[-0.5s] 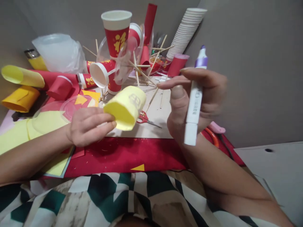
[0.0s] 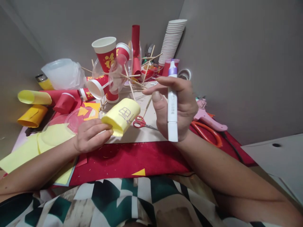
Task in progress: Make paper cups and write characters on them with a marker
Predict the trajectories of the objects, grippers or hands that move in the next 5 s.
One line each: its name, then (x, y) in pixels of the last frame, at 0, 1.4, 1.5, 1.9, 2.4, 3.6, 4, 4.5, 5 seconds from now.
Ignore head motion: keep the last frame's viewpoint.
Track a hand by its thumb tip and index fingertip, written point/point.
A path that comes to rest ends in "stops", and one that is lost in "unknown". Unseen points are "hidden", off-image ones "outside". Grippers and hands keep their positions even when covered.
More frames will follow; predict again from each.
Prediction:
yellow handmade paper cup: (121, 117) (117, 129) (117, 130) (114, 124) (109, 128) (112, 142) (111, 143) stops
white marker with purple tip: (172, 103) (130, 131) (129, 129) (161, 115) (141, 128) (134, 145) (133, 147) stops
left hand: (110, 133)/(110, 133) (114, 134)/(113, 136) (114, 134)/(112, 137) (112, 127)/(104, 132) (107, 126)/(107, 133) (110, 137)/(114, 145) (109, 137)/(115, 145) (109, 138)/(114, 145) (109, 139)/(111, 147)
right hand: (152, 94)/(153, 80) (120, 133)/(114, 128) (121, 132)/(114, 126) (141, 104)/(128, 95) (123, 131)/(117, 122) (119, 141)/(112, 138) (118, 141)/(112, 139) (117, 143)/(110, 140) (118, 143)/(110, 141)

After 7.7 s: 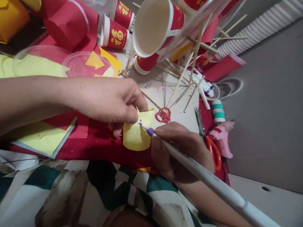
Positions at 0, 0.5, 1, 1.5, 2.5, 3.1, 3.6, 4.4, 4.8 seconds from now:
white marker with purple tip: (210, 178) (213, 176) (213, 175) (210, 178) (197, 182) (201, 179) (201, 180) (214, 178) (219, 172)
left hand: (141, 120)/(142, 132) (136, 119)/(139, 131) (137, 117)/(139, 132) (136, 120)/(139, 132) (136, 122)/(140, 130) (135, 124)/(141, 132) (136, 117)/(140, 130) (137, 119)/(139, 128) (140, 117)/(141, 127)
right hand: (150, 138)/(153, 139) (154, 138)/(156, 140) (154, 137)/(155, 140) (151, 138)/(154, 141) (150, 145)/(149, 144) (153, 141)/(154, 140) (153, 143)/(156, 146) (162, 145)/(164, 143) (160, 137)/(160, 134)

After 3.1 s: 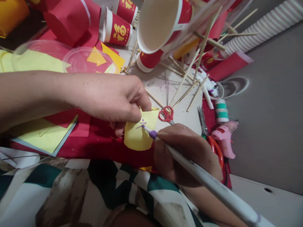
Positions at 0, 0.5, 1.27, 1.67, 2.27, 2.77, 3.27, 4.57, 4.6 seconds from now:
white marker with purple tip: (208, 181) (208, 182) (223, 181) (228, 174) (226, 179) (217, 180) (224, 179) (215, 181) (215, 181)
left hand: (138, 123)/(144, 131) (139, 116)/(143, 129) (140, 118)/(142, 127) (143, 116)/(143, 126) (152, 117)/(139, 130) (146, 115)/(134, 128) (147, 113)/(133, 128) (145, 114)/(135, 126) (145, 114)/(135, 126)
right hand: (156, 140)/(158, 140) (157, 143)/(160, 146) (166, 145)/(169, 143) (164, 136)/(164, 133) (161, 138)/(161, 137) (158, 137)/(161, 135) (163, 137)/(164, 135) (157, 138)/(160, 137) (158, 138)/(161, 136)

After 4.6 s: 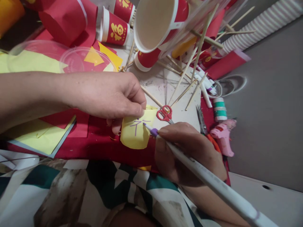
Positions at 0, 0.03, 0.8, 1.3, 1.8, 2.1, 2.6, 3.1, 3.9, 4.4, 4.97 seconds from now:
white marker with purple tip: (211, 180) (210, 180) (206, 183) (206, 182) (205, 182) (206, 183) (207, 182) (210, 180) (218, 177) (217, 182) (209, 183)
right hand: (155, 138)/(157, 137) (155, 137)/(158, 136) (157, 144)/(156, 145) (156, 140)/(155, 141) (153, 140)/(153, 143) (152, 142)/(153, 145) (157, 141)/(157, 142) (156, 138)/(156, 139) (162, 138)/(161, 140) (165, 147)/(166, 145) (155, 142)/(155, 144)

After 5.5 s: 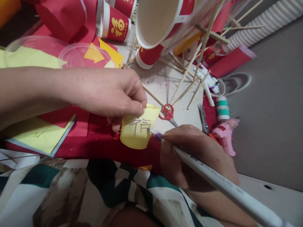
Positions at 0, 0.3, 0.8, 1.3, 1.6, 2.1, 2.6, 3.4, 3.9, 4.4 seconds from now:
yellow handmade paper cup: (138, 128) (138, 128) (138, 128) (138, 128) (138, 128) (138, 127) (138, 123) (235, 100) (195, 107) (179, 99)
white marker with purple tip: (223, 184) (218, 186) (216, 186) (210, 186) (207, 186) (218, 184) (276, 176) outside hidden (278, 183)
left hand: (142, 113)/(132, 126) (142, 113)/(132, 126) (145, 113)/(132, 128) (143, 113)/(131, 127) (142, 112)/(130, 125) (143, 113)/(131, 125) (145, 110)/(134, 115) unknown

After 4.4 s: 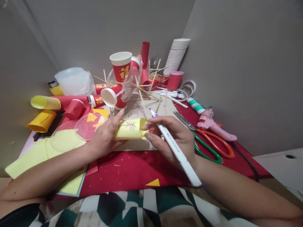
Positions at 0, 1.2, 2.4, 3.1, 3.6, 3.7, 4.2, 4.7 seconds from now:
yellow handmade paper cup: (131, 129) (132, 124) (134, 131) (136, 132) (131, 132) (131, 133) (138, 129) (136, 127)
white marker with purple tip: (176, 149) (173, 131) (167, 123) (168, 126) (170, 128) (168, 130) (172, 131) (171, 129)
left hand: (127, 138)/(123, 111) (128, 140)/(132, 123) (133, 150)/(134, 125) (132, 148)/(134, 128) (120, 135)/(133, 134) (120, 134)/(132, 135) (130, 142)/(135, 125) (130, 141)/(135, 125)
right hand: (145, 137)/(149, 124) (152, 122)/(158, 113) (143, 122)/(149, 110) (144, 123)/(147, 115) (145, 131)/(147, 117) (143, 135)/(144, 122) (143, 128)/(148, 118) (144, 127)/(148, 116)

